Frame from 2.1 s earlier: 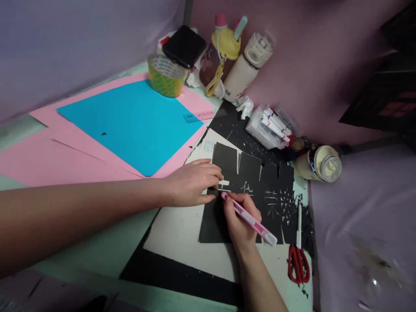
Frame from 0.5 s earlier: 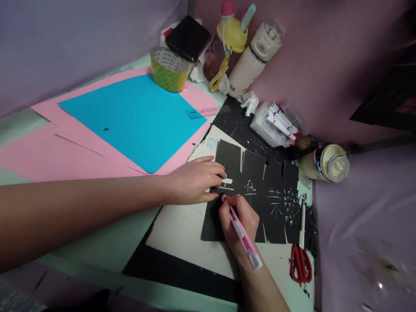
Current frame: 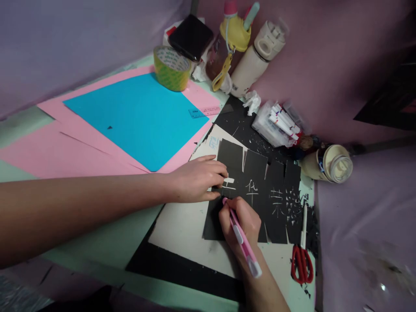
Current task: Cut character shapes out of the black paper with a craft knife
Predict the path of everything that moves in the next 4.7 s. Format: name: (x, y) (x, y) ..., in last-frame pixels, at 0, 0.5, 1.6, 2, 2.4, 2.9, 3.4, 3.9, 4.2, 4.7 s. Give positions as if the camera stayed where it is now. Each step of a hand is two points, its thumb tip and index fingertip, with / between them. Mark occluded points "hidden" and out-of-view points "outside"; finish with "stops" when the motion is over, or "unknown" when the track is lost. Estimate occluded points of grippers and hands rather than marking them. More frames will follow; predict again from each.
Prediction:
pink and white craft knife: (241, 236) (242, 243) (246, 225) (240, 229) (242, 238) (241, 237) (237, 229) (239, 231) (241, 238) (237, 240)
right hand: (227, 204)/(225, 215) (227, 209)/(227, 221) (226, 199)/(227, 200) (226, 199)/(224, 204) (227, 204)/(226, 216) (226, 205)/(224, 212) (224, 200)/(222, 203) (226, 201)/(224, 207) (226, 205)/(225, 216) (225, 206)/(223, 215)

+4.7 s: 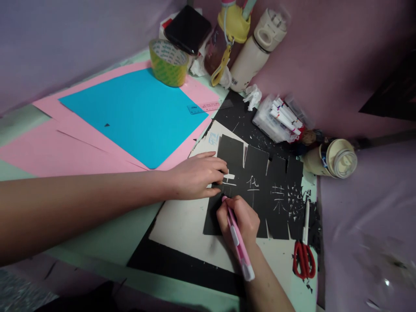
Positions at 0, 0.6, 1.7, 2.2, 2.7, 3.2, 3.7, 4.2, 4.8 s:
pink and white craft knife: (237, 237) (236, 243) (254, 223) (257, 214) (255, 213) (250, 221) (252, 224) (255, 221) (260, 216)
left hand: (219, 189)/(217, 188) (218, 195)/(217, 188) (219, 195)/(217, 187) (219, 195)/(217, 188) (219, 194)/(216, 188) (219, 194)/(217, 187) (219, 194)/(218, 188) (219, 195)/(217, 188) (219, 198)/(217, 187)
right hand: (225, 202)/(223, 212) (224, 204)/(222, 216) (233, 197)/(236, 198) (232, 192)/(234, 196) (231, 191)/(233, 197) (228, 195)/(231, 202) (229, 199)/(234, 211) (231, 195)/(234, 205) (233, 195)/(235, 203)

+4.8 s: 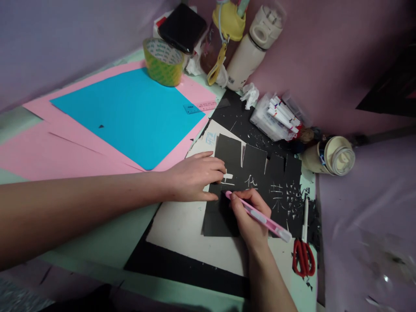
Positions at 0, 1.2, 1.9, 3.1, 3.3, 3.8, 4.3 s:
pink and white craft knife: (258, 216) (251, 230) (255, 222) stops
left hand: (217, 198)/(215, 187) (216, 201)/(215, 187) (215, 206)/(215, 186) (215, 204)/(223, 189) (217, 205)/(220, 195) stops
right hand: (231, 195)/(234, 203) (226, 208)/(227, 211) stops

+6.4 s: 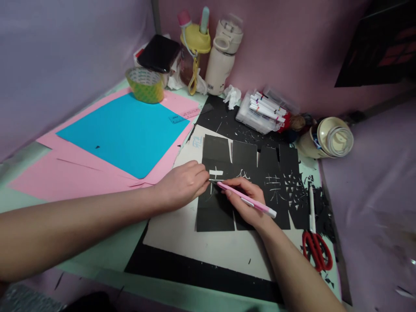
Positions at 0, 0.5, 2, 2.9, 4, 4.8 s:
pink and white craft knife: (246, 199) (244, 194) (248, 194) (371, 199) (218, 188) (271, 168)
left hand: (210, 181)/(204, 183) (210, 181)/(204, 182) (213, 177)/(207, 178) (207, 181)/(211, 173) (210, 191)/(212, 169) (209, 191)/(213, 169)
right hand: (225, 191)/(222, 185) (225, 186)/(221, 185) (229, 184)/(229, 171) (367, 181)/(376, 178) (215, 182)/(211, 183) (257, 162)/(250, 160)

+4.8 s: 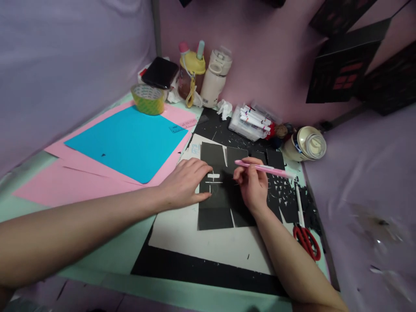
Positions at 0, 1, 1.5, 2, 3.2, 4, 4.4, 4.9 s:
pink and white craft knife: (261, 168) (246, 178) stops
left hand: (209, 193)/(212, 172) (199, 180)/(209, 188) (205, 192)/(216, 192) (223, 275)/(231, 214) (212, 269)/(219, 211) (211, 267)/(219, 212) stops
right hand: (250, 164)/(244, 162) (227, 176)/(228, 178) (226, 175)/(226, 174) (230, 174)/(228, 175) stops

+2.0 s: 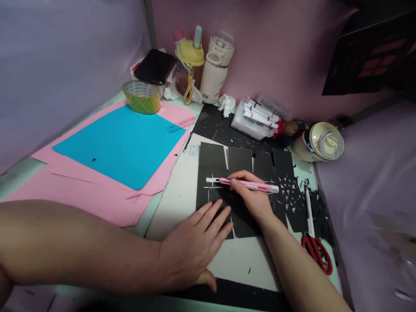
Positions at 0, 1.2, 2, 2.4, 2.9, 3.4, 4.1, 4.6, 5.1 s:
left hand: (220, 292)/(230, 224) (208, 286)/(218, 220) (208, 282)/(218, 221) (210, 283)/(217, 221) (208, 280)/(217, 219) stops

